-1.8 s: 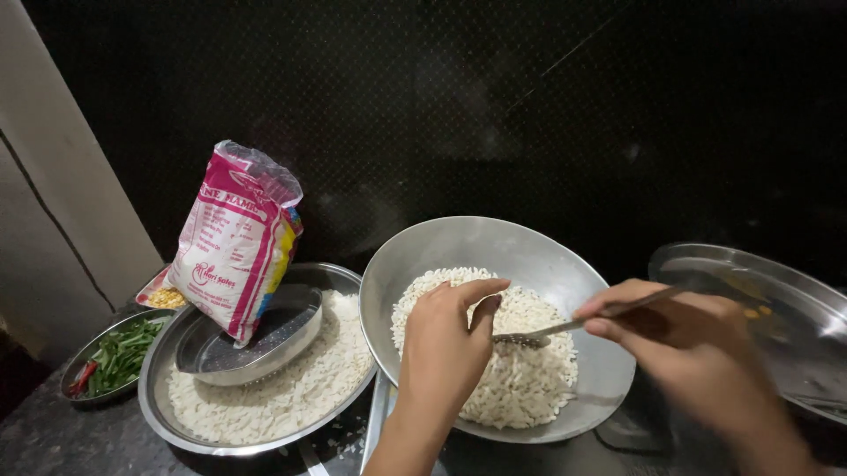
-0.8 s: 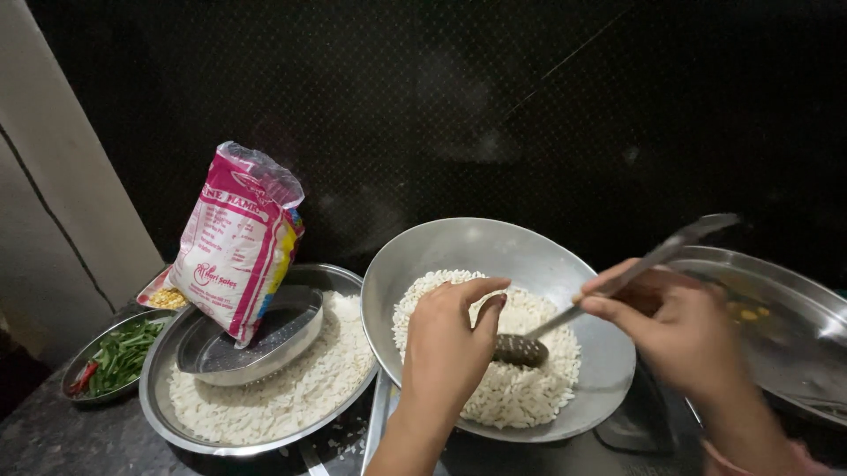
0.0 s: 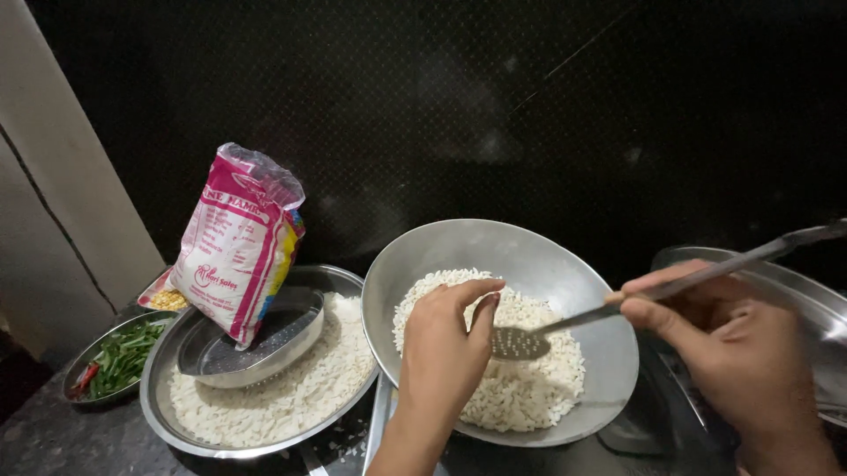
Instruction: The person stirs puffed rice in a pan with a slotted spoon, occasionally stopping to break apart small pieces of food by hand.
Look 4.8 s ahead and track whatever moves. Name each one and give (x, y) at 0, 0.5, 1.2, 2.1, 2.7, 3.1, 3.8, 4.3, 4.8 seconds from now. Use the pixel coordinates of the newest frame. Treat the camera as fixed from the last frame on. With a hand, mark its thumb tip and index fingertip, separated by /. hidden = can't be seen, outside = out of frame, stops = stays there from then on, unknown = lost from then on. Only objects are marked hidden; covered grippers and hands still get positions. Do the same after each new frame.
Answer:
steel slotted spoon: (611, 309) (597, 266) (588, 296) (594, 305) (580, 296) (588, 300) (590, 279) (564, 310) (569, 328)
left hand: (495, 299)/(498, 285) (492, 295)/(497, 282) (488, 292)/(495, 279) (485, 292)/(494, 279) (483, 291)/(492, 279) (482, 290)/(489, 276) (479, 289)/(487, 273) (573, 333)/(572, 275) (573, 339)/(588, 317)
right hand: (623, 300)/(623, 297) (590, 270)/(594, 260) (588, 304)/(591, 292) (593, 306)/(595, 295) (581, 297)/(585, 290) (581, 308)/(586, 302) (577, 286)/(582, 275) (557, 324)/(549, 299) (561, 346)/(557, 344)

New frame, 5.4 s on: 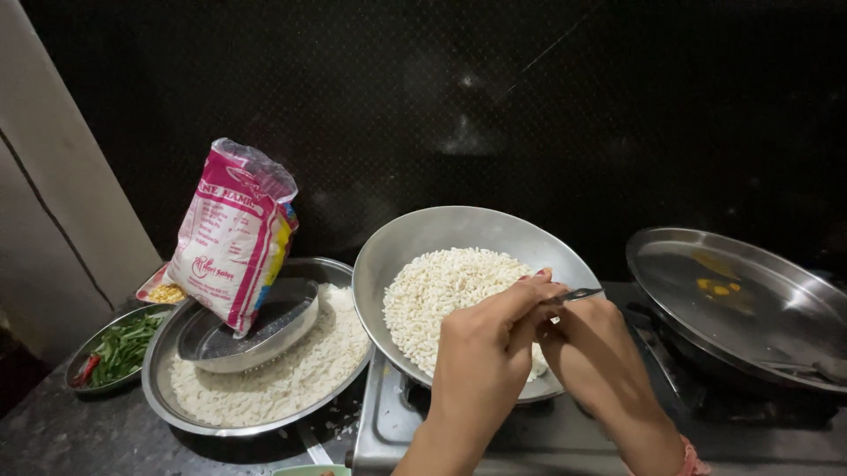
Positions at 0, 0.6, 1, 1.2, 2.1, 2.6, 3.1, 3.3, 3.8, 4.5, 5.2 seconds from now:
steel slotted spoon: (545, 303) (548, 303) (548, 305) (548, 305) (549, 307) (546, 304) (546, 307) (541, 307) (537, 309) (594, 235) (544, 223)
left hand: (544, 308)/(557, 287) (545, 311)/(558, 287) (544, 311)/(558, 289) (546, 311)/(559, 289) (542, 314)/(557, 290) (544, 311)/(555, 289) (543, 313)/(552, 294) (540, 311)/(549, 293) (533, 315)/(546, 294) (460, 250)/(463, 232) (449, 247)/(453, 238)
right hand: (546, 320)/(538, 319) (546, 322)/(539, 318) (548, 325)/(539, 324) (551, 325)/(541, 322) (548, 324)/(541, 322) (546, 324)/(539, 323) (547, 326)/(540, 319) (543, 325)/(538, 326) (544, 325)/(536, 325) (574, 248)/(569, 244) (527, 235)/(526, 225)

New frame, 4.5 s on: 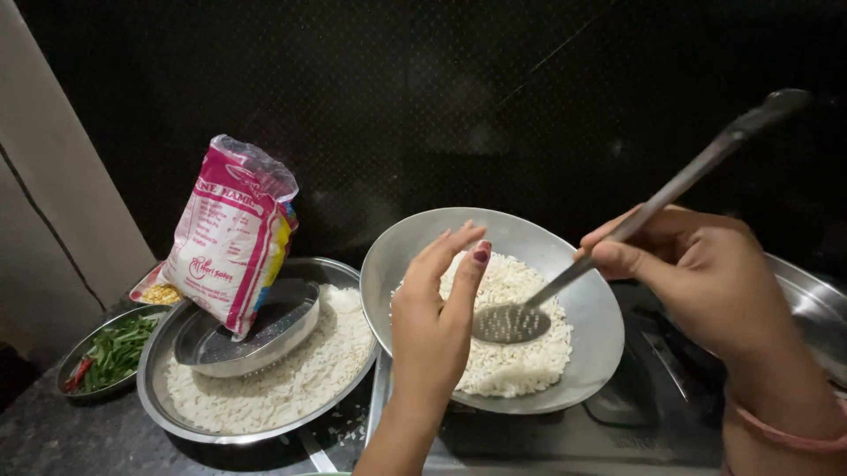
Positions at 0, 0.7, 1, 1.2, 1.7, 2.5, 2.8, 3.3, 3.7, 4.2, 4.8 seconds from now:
steel slotted spoon: (617, 238) (562, 225) (580, 244) (574, 267) (619, 198) (572, 238) (637, 215) (576, 240) (628, 222) (585, 240) (645, 242)
left hand: (484, 252)/(484, 233) (470, 248)/(471, 239) (470, 253)/(472, 243) (470, 253)/(472, 245) (465, 252)/(468, 244) (447, 247)/(458, 238) (450, 249)/(458, 240) (453, 252)/(462, 241) stops
right hand: (596, 251)/(589, 247) (544, 236)/(543, 227) (565, 259)/(561, 248) (560, 276)/(557, 267) (602, 196)/(606, 192) (561, 238)/(562, 233) (620, 214)/(626, 211) (553, 244)/(555, 237) (614, 222)/(618, 219) (566, 240)/(572, 231) (628, 232)/(634, 235)

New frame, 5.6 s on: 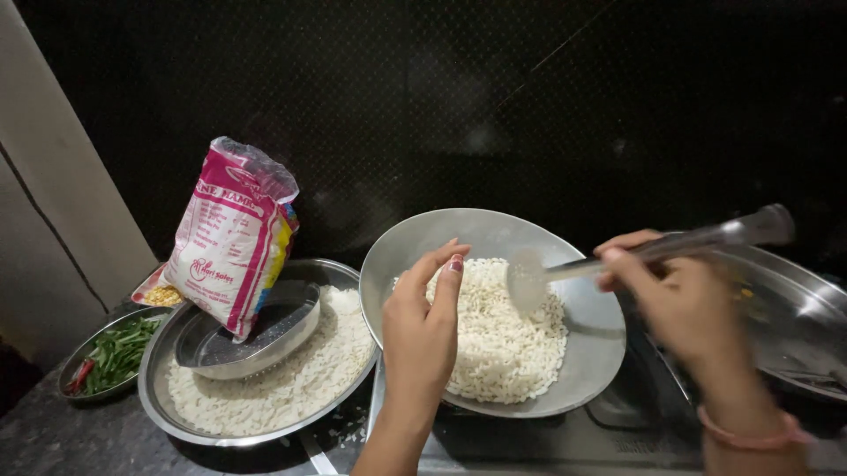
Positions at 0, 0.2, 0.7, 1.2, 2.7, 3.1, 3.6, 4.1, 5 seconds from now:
steel slotted spoon: (619, 258) (668, 260) (576, 273) (674, 265) (578, 280) (587, 294) (597, 241) (581, 275) (589, 267)
right hand: (613, 257)/(607, 258) (652, 250)/(644, 258) (564, 266)/(551, 273) (660, 253)/(652, 264) (563, 289)/(552, 285) (572, 303)/(574, 304) (589, 235)/(581, 234) (582, 268)/(566, 268) (575, 266)/(560, 266)

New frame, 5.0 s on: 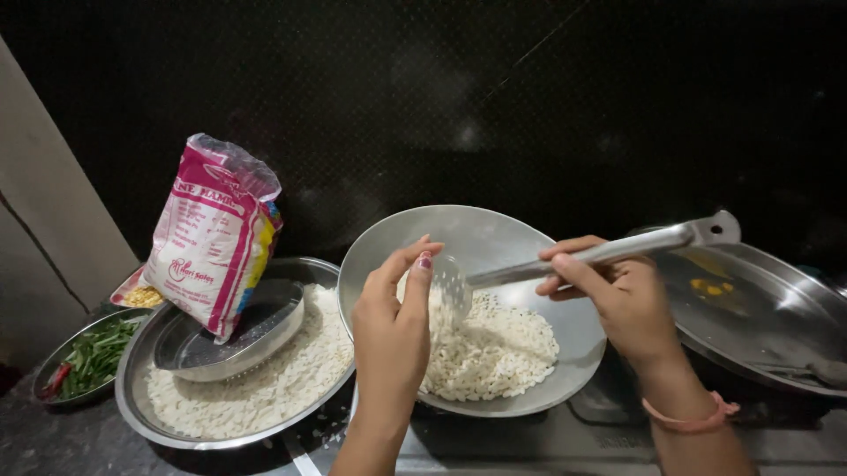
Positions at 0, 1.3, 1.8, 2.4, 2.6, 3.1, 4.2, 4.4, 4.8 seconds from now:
steel slotted spoon: (572, 260) (629, 253) (566, 278) (582, 256) (622, 242) (578, 262) (629, 248) (571, 270) (565, 283)
left hand: (422, 258)/(437, 250) (424, 258)/(437, 248) (425, 259)/(438, 248) (422, 258)/(437, 246) (424, 258)/(436, 246) (414, 252)/(425, 245) (388, 246)/(414, 247) (392, 247)/(417, 247) (385, 247)/(413, 246)
right hand: (558, 260)/(543, 260) (613, 251)/(604, 256) (564, 263)/(553, 276) (577, 250)/(565, 249) (607, 236)/(599, 230) (572, 257)/(555, 257) (612, 244)/(605, 239) (565, 265)/(557, 264) (563, 282)/(549, 283)

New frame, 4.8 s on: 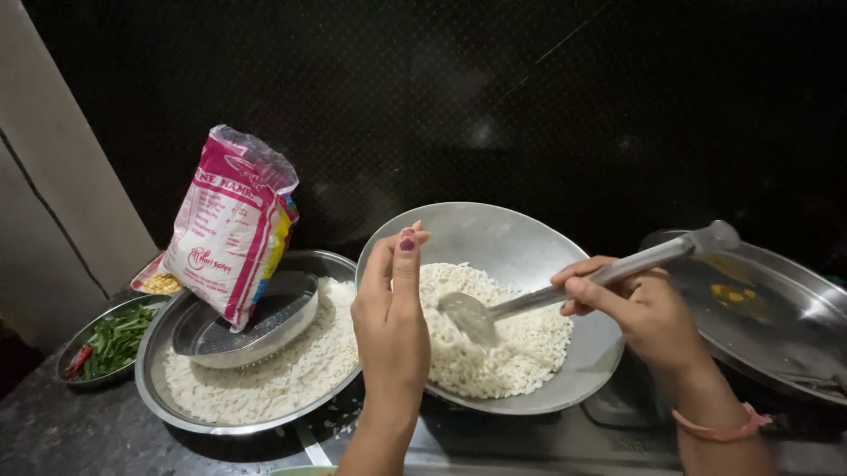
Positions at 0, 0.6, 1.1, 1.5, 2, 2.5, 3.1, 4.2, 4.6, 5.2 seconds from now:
steel slotted spoon: (580, 282) (582, 266) (592, 286) (646, 248) (589, 263) (690, 253) (587, 263) (573, 265) (567, 282) (541, 244)
left hand: (400, 239)/(427, 239) (408, 238)/(433, 242) (421, 241)/(431, 236) (421, 241)/(432, 237) (420, 248)/(435, 242) (420, 246)/(439, 243) (417, 246)/(431, 239) (418, 255)/(434, 245) stops
right hand: (578, 281)/(563, 281) (575, 263)/(568, 259) (600, 279)/(586, 277) (636, 242)/(630, 238) (586, 261)/(572, 263) (694, 230)/(686, 243) (577, 259)/(561, 259) (562, 259)/(553, 258) (561, 284)/(551, 278) (536, 248)/(524, 240)

